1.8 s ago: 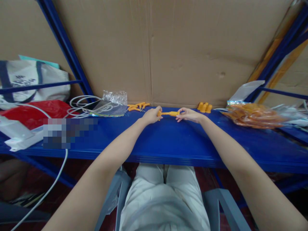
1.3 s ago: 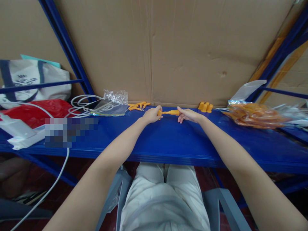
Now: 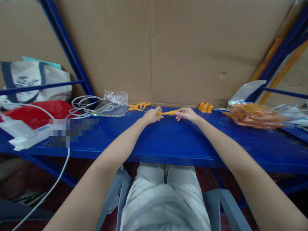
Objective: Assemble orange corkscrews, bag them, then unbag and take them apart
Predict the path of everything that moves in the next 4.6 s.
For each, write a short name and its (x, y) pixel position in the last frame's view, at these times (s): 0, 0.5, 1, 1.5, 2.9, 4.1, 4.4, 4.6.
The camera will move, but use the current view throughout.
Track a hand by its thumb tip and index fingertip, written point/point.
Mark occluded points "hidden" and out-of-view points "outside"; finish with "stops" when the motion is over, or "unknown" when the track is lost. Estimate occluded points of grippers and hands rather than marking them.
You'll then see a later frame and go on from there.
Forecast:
left hand: (161, 117)/(161, 112) (160, 117)/(161, 113) (166, 115)/(165, 113) (166, 113)/(165, 111) (167, 115)/(167, 113) (166, 114)/(167, 112) stops
right hand: (172, 113)/(175, 113) (171, 113)/(175, 114) (173, 108)/(177, 113) (173, 105)/(177, 114) (176, 115)/(177, 115) (176, 119)/(176, 121) stops

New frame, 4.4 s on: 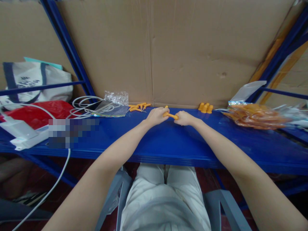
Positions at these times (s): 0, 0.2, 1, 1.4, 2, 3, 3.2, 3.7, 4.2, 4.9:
orange T-handle corkscrew: (168, 114) (168, 115) (159, 112) (162, 115) (177, 112) (178, 110) stops
orange corkscrew sleeve: (177, 117) (176, 118) (168, 117) (171, 116) (184, 115) stops
orange T-handle corkscrew: (137, 109) (137, 109) (137, 109) (137, 109) (137, 109) (146, 114) (149, 115) (153, 117) (156, 119) (157, 119)
left hand: (166, 115)/(168, 113) (165, 116)/(168, 114) (158, 114)/(161, 104) (158, 113)/(154, 108) (147, 114)/(147, 113) (146, 114)/(148, 113) (148, 114)/(150, 114) (151, 118)/(152, 116) (152, 120)/(156, 119) (153, 120)/(157, 120)
right hand: (177, 121)/(176, 124) (175, 121)/(175, 122) (171, 120)/(166, 114) (174, 118)/(171, 115) (183, 114)/(187, 113) (180, 118)/(178, 119) (180, 118)/(179, 119) (180, 118)/(179, 119) (180, 118)/(179, 119) (202, 110)/(205, 104)

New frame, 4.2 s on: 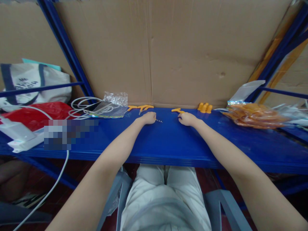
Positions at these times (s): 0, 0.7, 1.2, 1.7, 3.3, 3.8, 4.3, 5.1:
orange T-handle corkscrew: (155, 119) (157, 119) (157, 119) (157, 119) (155, 119) (159, 116) (161, 116) (162, 115)
orange corkscrew sleeve: (204, 108) (204, 108) (204, 108) (204, 108) (202, 112) (189, 109) (179, 114) (175, 114)
left hand: (152, 120)/(155, 120) (153, 120)/(157, 121) (153, 120)/(157, 121) (153, 120)/(157, 121) (152, 118)/(153, 115) (156, 120)/(158, 117) (159, 119)/(160, 115) (161, 119)/(161, 113)
right hand: (180, 118)/(178, 119) (202, 110)/(205, 104) (199, 114)/(201, 109) (199, 113)/(201, 104) (196, 117)/(201, 111) (189, 112)/(187, 108) (181, 116)/(177, 112) (172, 113)/(178, 115)

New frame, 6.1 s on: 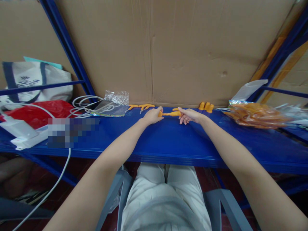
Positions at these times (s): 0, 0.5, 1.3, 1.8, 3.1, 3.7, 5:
right hand: (177, 107)/(177, 117) (177, 107)/(174, 114) (175, 109)/(174, 114) (176, 106)/(174, 117) (174, 109)/(175, 119) (174, 109)/(176, 119) (171, 116)/(177, 121)

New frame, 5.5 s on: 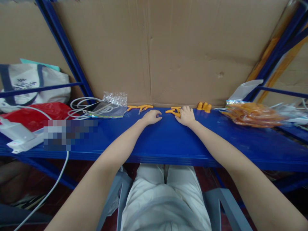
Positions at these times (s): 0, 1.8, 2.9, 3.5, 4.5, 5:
orange T-handle corkscrew: (171, 112) (174, 112) (179, 111) stops
left hand: (160, 118)/(161, 115) (160, 118)/(161, 116) (159, 117)/(159, 114) (146, 114)/(147, 112) (146, 117)/(149, 116) (150, 117)/(151, 117)
right hand: (175, 116)/(178, 112) (180, 118)/(176, 110) (183, 116)/(178, 113) stops

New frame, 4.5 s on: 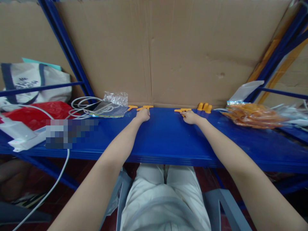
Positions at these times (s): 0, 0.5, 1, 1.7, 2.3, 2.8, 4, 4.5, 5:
orange T-handle corkscrew: (141, 109) (142, 111) (141, 113) (145, 114) (160, 118) (161, 116) stops
left hand: (147, 117)/(150, 116) (151, 117)/(152, 117) (152, 112)/(154, 113) (143, 112)/(142, 111) (157, 118)/(157, 119) (158, 118)/(159, 115) stops

